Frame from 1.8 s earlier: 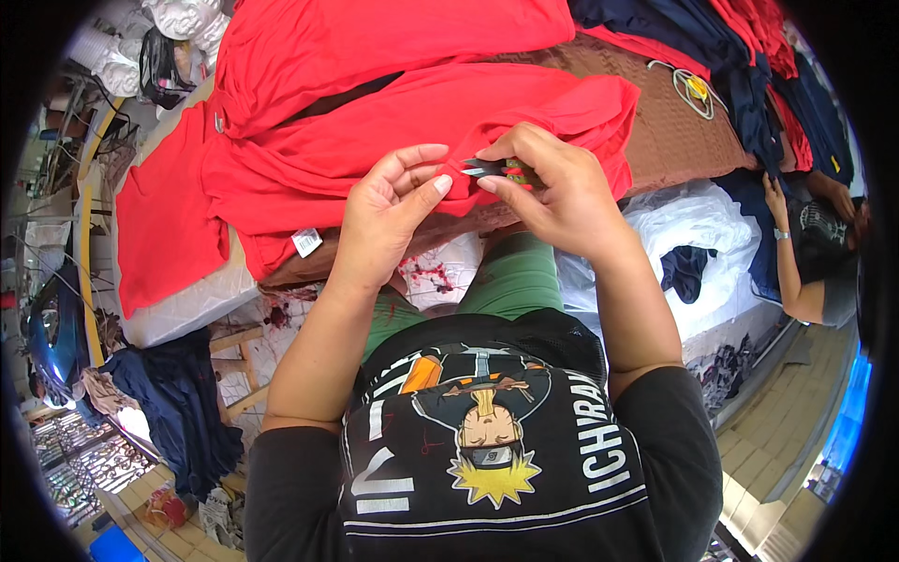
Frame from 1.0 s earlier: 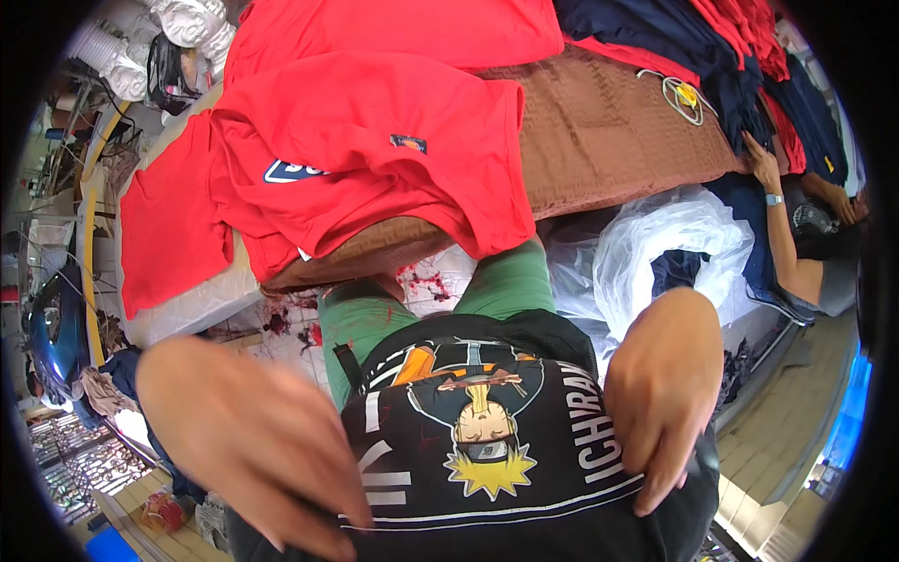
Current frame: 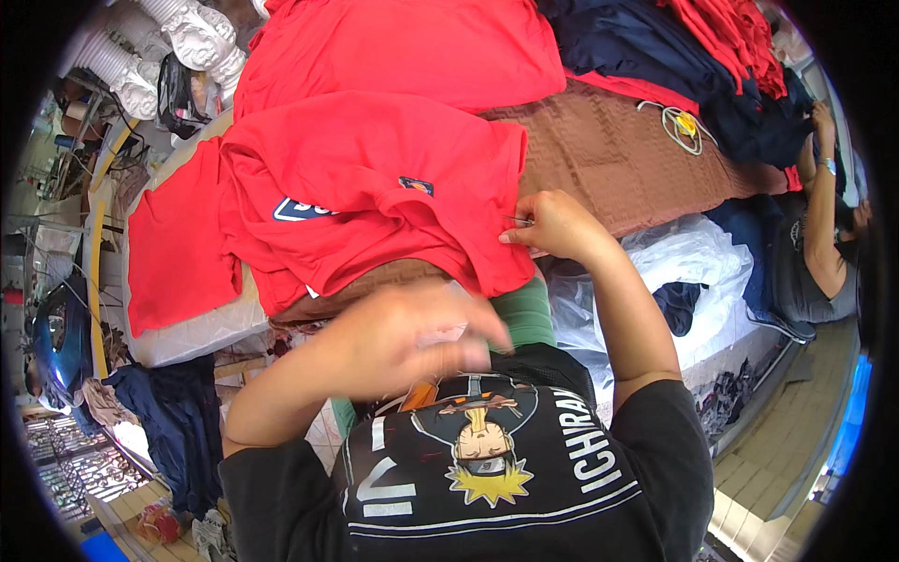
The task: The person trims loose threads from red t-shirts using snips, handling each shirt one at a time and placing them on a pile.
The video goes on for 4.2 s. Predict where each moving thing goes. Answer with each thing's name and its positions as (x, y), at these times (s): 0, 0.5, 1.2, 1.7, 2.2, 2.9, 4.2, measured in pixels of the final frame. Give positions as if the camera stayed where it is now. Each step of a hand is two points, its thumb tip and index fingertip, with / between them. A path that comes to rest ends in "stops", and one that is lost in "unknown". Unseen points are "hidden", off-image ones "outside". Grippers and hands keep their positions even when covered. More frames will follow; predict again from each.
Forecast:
red t-shirt with logo print: (374, 194) (409, 148) (376, 183) (371, 185) (372, 187) (378, 189) (382, 194)
yellow thread snips with white strap: (525, 221) (555, 204) (594, 182) (594, 181) (484, 241) (481, 219) (457, 287)
left hand: (479, 362)/(495, 340) (258, 187)/(242, 162) (295, 211)/(325, 204) (323, 210)/(334, 199) (419, 242)/(415, 208) (426, 254)/(421, 233) (404, 243)/(404, 240)
right hand: (506, 235)/(528, 228) (658, 122)/(651, 139) (568, 176)/(574, 185) (575, 174)/(581, 185) (435, 250)/(430, 217) (442, 232)/(444, 230) (444, 275)/(444, 262)

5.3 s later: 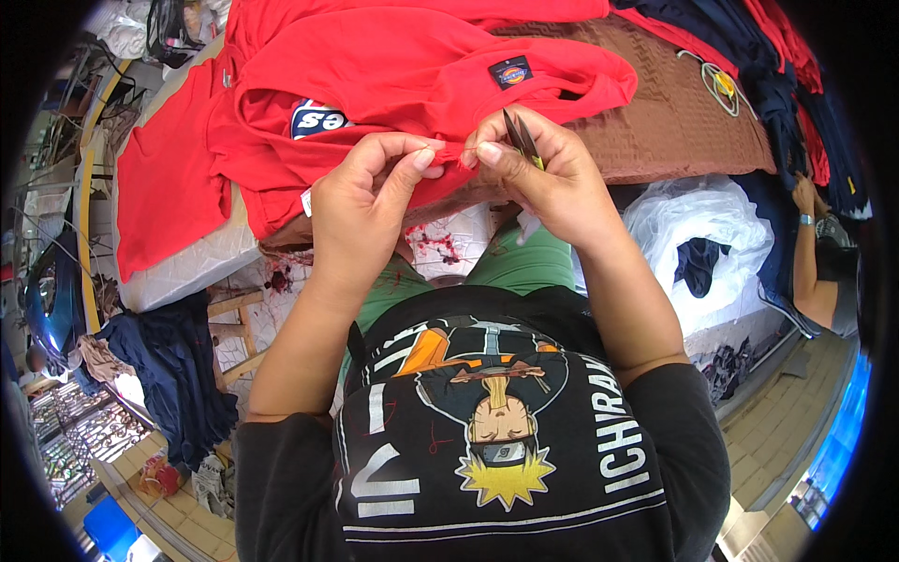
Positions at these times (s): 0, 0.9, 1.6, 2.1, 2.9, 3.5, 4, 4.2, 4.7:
yellow thread snips with white strap: (524, 143) (524, 162) (500, 177) (554, 134) (530, 175) (501, 184) (487, 176) (483, 175) (537, 135)
left hand: (426, 153)/(430, 147) (460, 170)/(454, 166) (461, 151)/(446, 156) (377, 174)/(363, 202) (427, 187)/(426, 159) (451, 185)/(442, 170) (438, 172)/(438, 166) (447, 204)/(432, 198) (427, 182)/(430, 164)
right hand: (480, 149)/(476, 153) (493, 170)/(501, 146) (492, 189)/(499, 172) (539, 146)/(544, 118) (474, 184)/(474, 153) (480, 192)/(482, 163) (484, 190)/(488, 169) (487, 184)/(489, 164) (526, 149)/(524, 107)

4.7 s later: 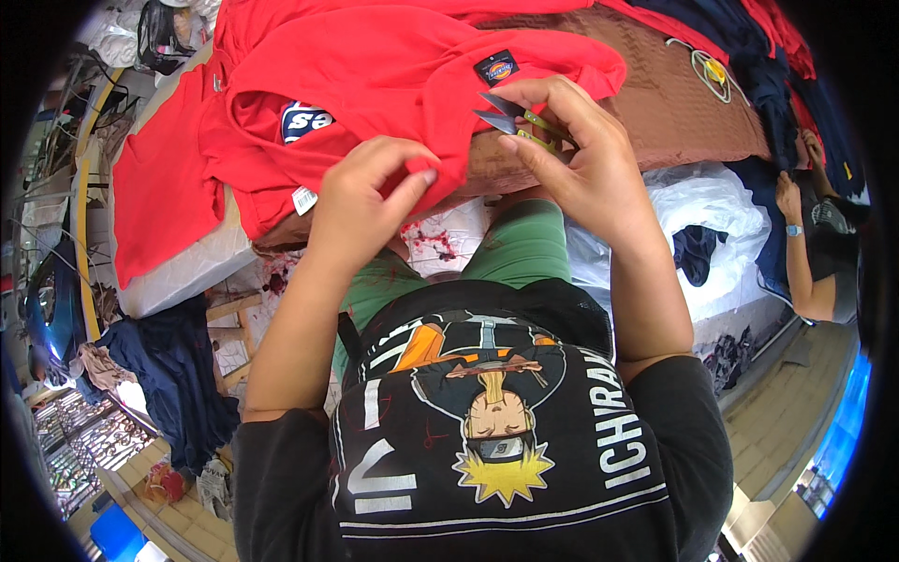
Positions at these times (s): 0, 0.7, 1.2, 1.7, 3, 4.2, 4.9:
red t-shirt with logo print: (386, 91) (385, 87) (381, 84) (382, 84) (382, 92) (404, 68) (397, 80)
yellow thread snips with white strap: (523, 124) (496, 137) (478, 186) (482, 183) (539, 60) (608, 57) (622, 66)
left hand: (416, 175)/(419, 158) (407, 160)/(399, 137) (400, 167)/(380, 159) (397, 169)/(388, 162) (496, 86)/(484, 63) (199, 504)/(239, 502) outside
right hand: (512, 138)/(509, 96) (486, 157)/(473, 120) (463, 208)/(462, 162) (467, 209)/(461, 168) (519, 57)/(512, 52) (598, 65)/(606, 56) (575, 111)/(603, 139)

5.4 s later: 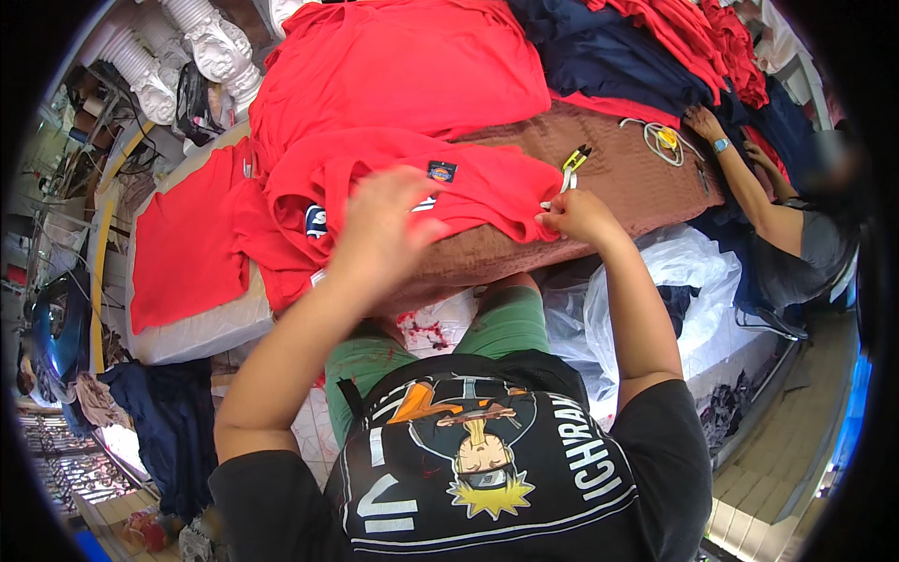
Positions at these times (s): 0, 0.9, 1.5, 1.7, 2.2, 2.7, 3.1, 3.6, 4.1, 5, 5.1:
red t-shirt with logo print: (372, 190) (332, 98) (262, 144) (197, 175) (83, 204) (197, 232) stops
red t-shirt with white tag: (400, 70) (400, 70) (400, 70) (400, 70) (400, 70) (400, 70) (409, 76) (351, 18) (365, 157) (382, 203) (383, 205)
yellow thread snips with white strap: (576, 159) (576, 159) (576, 159) (576, 159) (576, 159) (576, 159) (576, 159) hidden hidden (592, 145) (600, 148)
left hand: (433, 238)/(429, 195) (128, 76)/(174, 48) (105, 189)/(114, 165) unknown
right hand: (539, 220)/(559, 224) (630, 13)/(601, 10) (484, 28)/(466, 20) outside (143, 7)/(164, 12) (328, 305)/(314, 288) (451, 252)/(438, 225) (507, 65)/(499, 57) outside (585, 151)/(604, 135) (592, 152)/(606, 139)

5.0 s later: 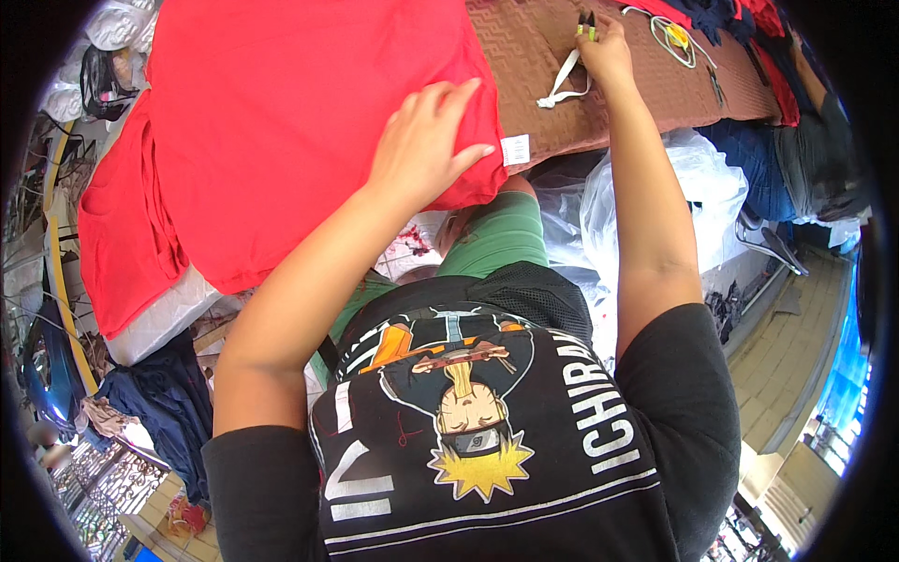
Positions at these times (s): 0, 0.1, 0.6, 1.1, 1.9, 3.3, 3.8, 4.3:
red t-shirt with white tag: (316, 119) (318, 121) (334, 106) (306, 93) (321, 33) (296, 116) (289, 114) (285, 77)
yellow thread snips with white strap: (586, 28) (597, 32) (624, 56) (589, 63) (502, 98) (505, 160) (460, 159) (444, 158)
left hand: (485, 143)/(474, 103) (501, 125)/(492, 94) (484, 154)/(478, 120) (392, 132)/(402, 123) (306, 79)/(313, 75) (348, 216)/(352, 223) (392, 150)/(385, 123) (374, 132)/(370, 134)
right hand: (579, 35)/(602, 19) (589, 36)/(605, 23) (622, 62)/(617, 51) (564, 65)/(552, 56) (509, 116)/(508, 80) (481, 169)/(487, 155) (436, 173)/(441, 148) (444, 168)/(436, 149)

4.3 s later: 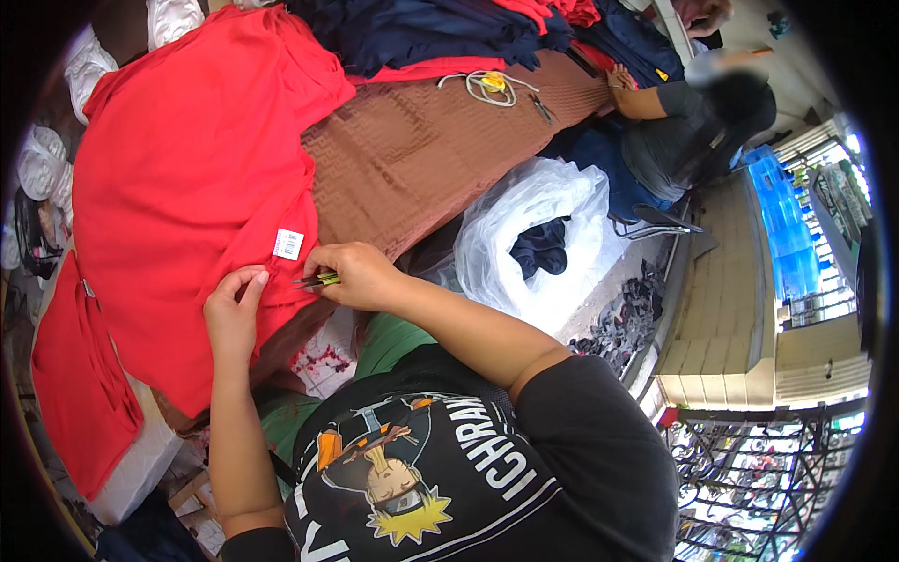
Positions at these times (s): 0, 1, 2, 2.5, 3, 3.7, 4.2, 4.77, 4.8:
red t-shirt with white tag: (183, 239) (182, 223) (180, 242) (193, 264) (193, 264) (199, 283) (203, 297) (193, 289) (193, 289)
yellow thread snips with white strap: (322, 280) (279, 227) (301, 211) (312, 204) (321, 188) (310, 279) (304, 280) (292, 278) (292, 281)
left hand: (261, 274)/(259, 276) (245, 269)/(248, 256) (281, 271)/(287, 266) (297, 265)/(304, 259) (271, 393)/(279, 371) (290, 293)/(282, 285) (273, 277)/(267, 280) (281, 314)/(261, 301) (288, 308)/(266, 294)
right hand: (323, 288)/(312, 275) (287, 233)/(268, 218) (391, 101)/(386, 70) (331, 206)/(297, 189) (333, 202)/(309, 180) (313, 284)/(303, 274) (311, 285)/(302, 274) (303, 284)/(293, 269) (299, 289)/(292, 275)

